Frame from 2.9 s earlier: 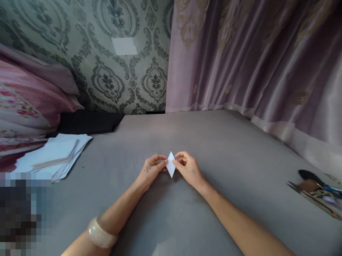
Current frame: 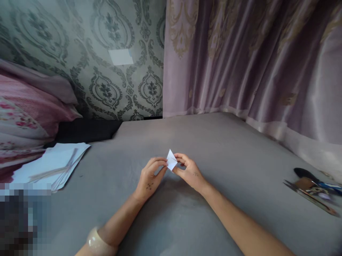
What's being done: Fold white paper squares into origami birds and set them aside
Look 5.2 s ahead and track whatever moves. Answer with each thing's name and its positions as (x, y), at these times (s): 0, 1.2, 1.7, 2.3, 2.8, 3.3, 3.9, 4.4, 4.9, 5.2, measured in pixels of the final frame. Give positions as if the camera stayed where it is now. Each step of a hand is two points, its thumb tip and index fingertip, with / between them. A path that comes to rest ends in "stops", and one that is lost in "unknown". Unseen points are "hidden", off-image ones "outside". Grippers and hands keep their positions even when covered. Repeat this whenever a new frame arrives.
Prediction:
folded white origami paper: (171, 160) (168, 171) (167, 166) (163, 163) (163, 162) (167, 166) stops
right hand: (170, 167)/(171, 157) (168, 166)/(166, 169) (172, 158)/(168, 167) (170, 160)/(169, 158) (172, 166)/(167, 160) (170, 164)/(169, 166) (171, 163)/(167, 167) (172, 163)/(168, 167) (171, 164)/(169, 166) (170, 166)/(168, 167)

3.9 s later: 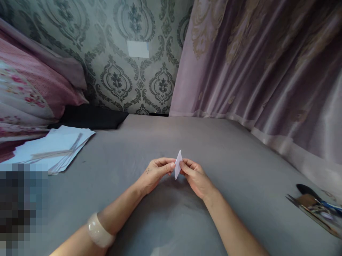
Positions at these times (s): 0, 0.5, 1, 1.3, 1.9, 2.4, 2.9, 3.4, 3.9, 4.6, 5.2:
right hand: (180, 161)/(175, 164) (181, 161)/(176, 164) (179, 162)/(175, 164) (178, 164)/(176, 165) (177, 165)/(174, 165) (178, 163)/(175, 164) (177, 164)/(179, 164) (181, 163)/(178, 166) (180, 164)/(179, 171) (176, 165)/(174, 165) (178, 165)/(177, 168)

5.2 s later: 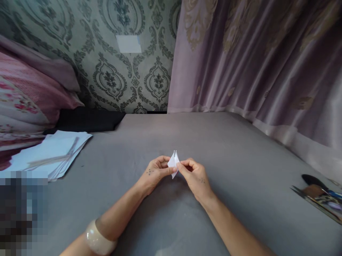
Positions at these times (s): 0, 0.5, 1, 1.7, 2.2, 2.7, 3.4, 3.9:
folded white origami paper: (174, 164) (176, 170) (177, 170) (179, 171) (178, 174) (179, 176) (180, 172) (174, 165)
left hand: (179, 168)/(174, 164) (179, 169)/(178, 172) (182, 170)/(180, 171) (183, 173)/(181, 171) (181, 167)/(181, 174) (182, 170)/(181, 177) (181, 168)/(181, 176) (173, 159)/(176, 167)
right hand: (177, 164)/(177, 167) (176, 164)/(172, 166) (178, 162)/(176, 169) (180, 160)/(177, 168) (179, 161)/(176, 164) (184, 158)/(181, 167) (182, 156)/(176, 166) (178, 162)/(178, 165)

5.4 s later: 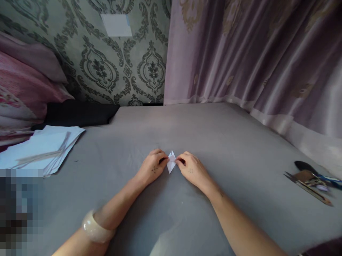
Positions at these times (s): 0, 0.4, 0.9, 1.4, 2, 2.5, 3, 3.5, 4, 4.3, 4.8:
folded white origami paper: (172, 161) (171, 162) (173, 159) (173, 158) (173, 160) (172, 161) (173, 164) (172, 161) (166, 153) (172, 154) (172, 164)
left hand: (168, 159)/(170, 162) (166, 158)/(167, 158) (176, 167)/(174, 165) (175, 168)/(173, 167) (175, 166)/(174, 162) (175, 166)/(174, 164) (177, 169)/(173, 163) (172, 168)/(172, 161) (164, 155)/(166, 152) (173, 157)/(171, 155) (169, 162)/(170, 162)
right hand: (177, 161)/(175, 163) (175, 160)/(176, 162) (179, 159)/(173, 155) (181, 158)/(176, 152) (177, 157)/(177, 153) (180, 153)/(180, 150) (182, 155)/(180, 152) (177, 152)/(176, 152) (178, 152)/(178, 152) (175, 155)/(172, 158) (176, 162)/(176, 166)

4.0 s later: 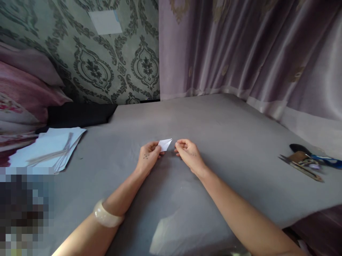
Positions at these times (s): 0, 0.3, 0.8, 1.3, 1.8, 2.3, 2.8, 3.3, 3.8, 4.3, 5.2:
folded white origami paper: (165, 145) (170, 145) (171, 155) (171, 155) (171, 150) (171, 150) (171, 150) (172, 150) (171, 150) (171, 155) (171, 154)
left hand: (162, 147)/(164, 144) (170, 147)/(169, 146) (167, 153)/(168, 153) (163, 158)/(170, 152) (167, 153)/(168, 155) (166, 152)/(167, 156) (166, 152)/(167, 155) (166, 153)/(171, 155) (169, 160)/(171, 161) (161, 154)/(167, 154) (168, 154)/(170, 154)
right hand: (175, 143)/(175, 143) (172, 146)/(170, 149) (174, 153)/(175, 156) (179, 157)/(172, 155) (176, 155)/(173, 155) (176, 152)/(175, 155) (176, 152)/(175, 155) (176, 152)/(175, 153) (177, 157)/(170, 154) (180, 156)/(171, 157) (182, 151)/(174, 150)

